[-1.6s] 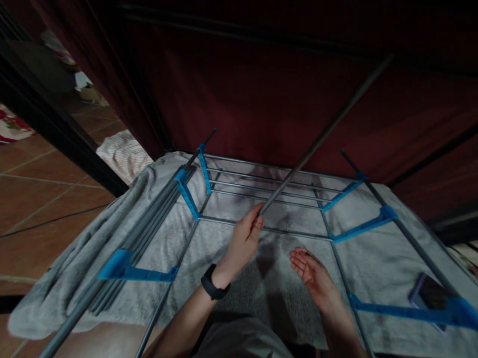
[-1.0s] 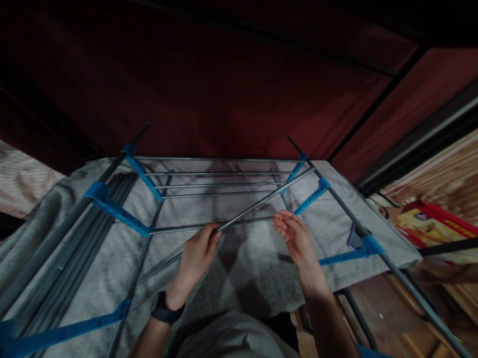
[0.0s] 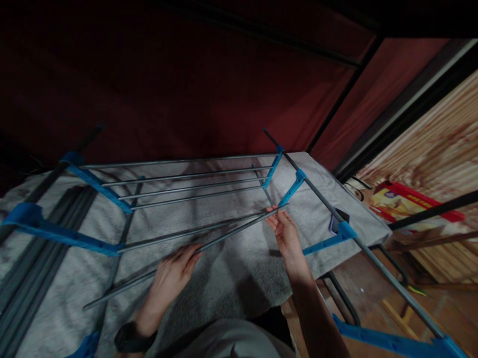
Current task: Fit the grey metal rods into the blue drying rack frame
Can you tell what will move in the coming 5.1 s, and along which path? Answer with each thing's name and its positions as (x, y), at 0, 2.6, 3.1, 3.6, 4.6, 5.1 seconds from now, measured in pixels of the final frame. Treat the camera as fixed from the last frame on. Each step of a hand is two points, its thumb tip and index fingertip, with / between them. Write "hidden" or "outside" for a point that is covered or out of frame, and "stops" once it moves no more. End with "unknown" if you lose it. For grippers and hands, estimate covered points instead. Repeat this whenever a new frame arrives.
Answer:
left hand: (200, 256)/(202, 249) (175, 269)/(184, 255) (149, 270)/(157, 261) (132, 266)/(119, 262) (134, 260)/(132, 265) (142, 260)/(136, 263)

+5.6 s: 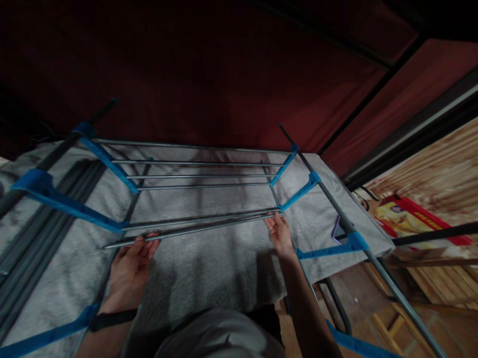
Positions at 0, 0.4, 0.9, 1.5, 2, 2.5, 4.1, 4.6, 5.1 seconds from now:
grey metal rod: (205, 228) (206, 227) (205, 227) (207, 225) (230, 228) (228, 229) (204, 225) stops
left hand: (146, 240)/(141, 238) (149, 241)/(146, 238) (153, 239)/(149, 237) (149, 238)/(148, 233) (159, 232)/(154, 237) (142, 234)/(142, 237) unknown
right hand: (275, 213)/(278, 217) (275, 212)/(278, 214) (276, 212)/(278, 213) (278, 210)/(279, 212) (289, 217)/(290, 216) (288, 220)/(290, 218) (280, 205)/(281, 207) stops

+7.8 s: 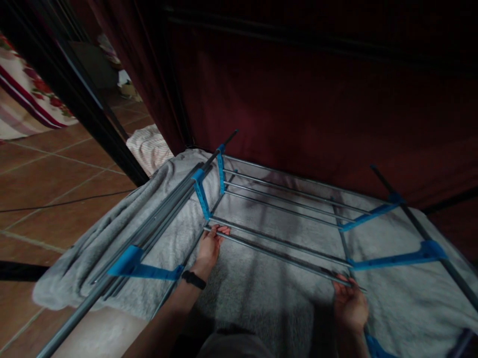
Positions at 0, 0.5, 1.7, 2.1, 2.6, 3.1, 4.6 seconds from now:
grey metal rod: (274, 256) (279, 251) (267, 249) (261, 245) (266, 246) (269, 250) (277, 253)
right hand: (352, 285)/(350, 281) (364, 274)/(361, 274) (351, 276)/(349, 276) (353, 264)/(353, 268) (351, 265)/(352, 269) (351, 272)/(350, 273) unknown

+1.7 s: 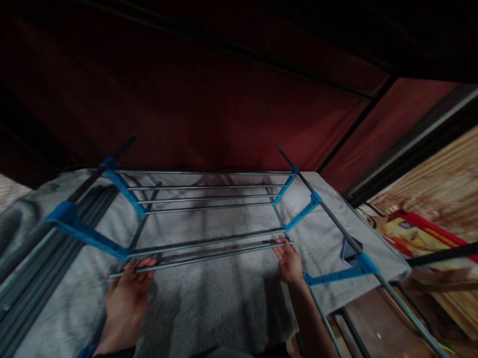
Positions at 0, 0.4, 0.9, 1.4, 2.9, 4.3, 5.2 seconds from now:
grey metal rod: (214, 257) (208, 255) (210, 254) (216, 256) (224, 255) (209, 250) (208, 251)
right hand: (285, 241)/(285, 241) (284, 231)/(285, 234) (283, 233)/(285, 235) (285, 238)/(285, 239) unknown

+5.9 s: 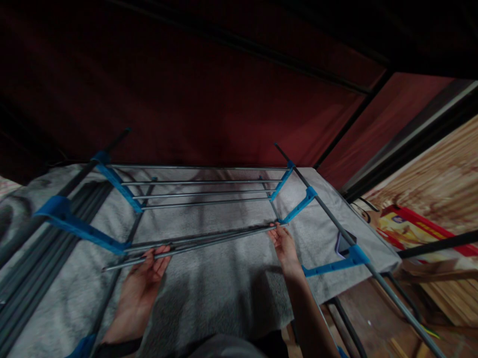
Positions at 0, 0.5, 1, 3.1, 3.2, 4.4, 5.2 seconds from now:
grey metal rod: (207, 245) (223, 245) (230, 245) (206, 247) (208, 248) (192, 224) (216, 232)
left hand: (156, 256)/(153, 252) (149, 256)/(149, 252) (141, 257)/(142, 253) (161, 256)/(158, 257) (163, 256)/(160, 255) (198, 230)/(196, 222) (211, 244)/(215, 240)
right hand: (276, 225)/(278, 227) (278, 234)/(280, 235) (273, 239)/(275, 237) (283, 229)/(285, 231) (284, 230)/(287, 232) (273, 250)/(273, 247) (241, 244)/(238, 240)

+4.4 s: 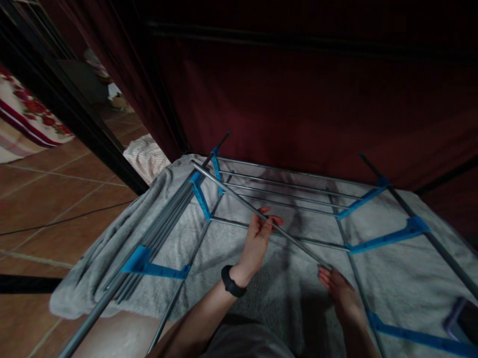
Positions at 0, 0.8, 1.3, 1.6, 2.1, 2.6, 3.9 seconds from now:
grey metal rod: (259, 214) (283, 227) (271, 241) (266, 239) stops
left hand: (273, 219)/(269, 212) (278, 236)/(279, 235) (264, 243)/(267, 240) (261, 241)/(262, 238) (260, 241)/(260, 239) (259, 241)/(257, 238) (259, 242)/(256, 238)
right hand: (335, 272)/(333, 268) (303, 249)/(298, 244) (352, 229)/(351, 228) (350, 231)/(350, 232) (354, 235)/(354, 237) (355, 239)/(356, 243) (348, 245)/(347, 245)

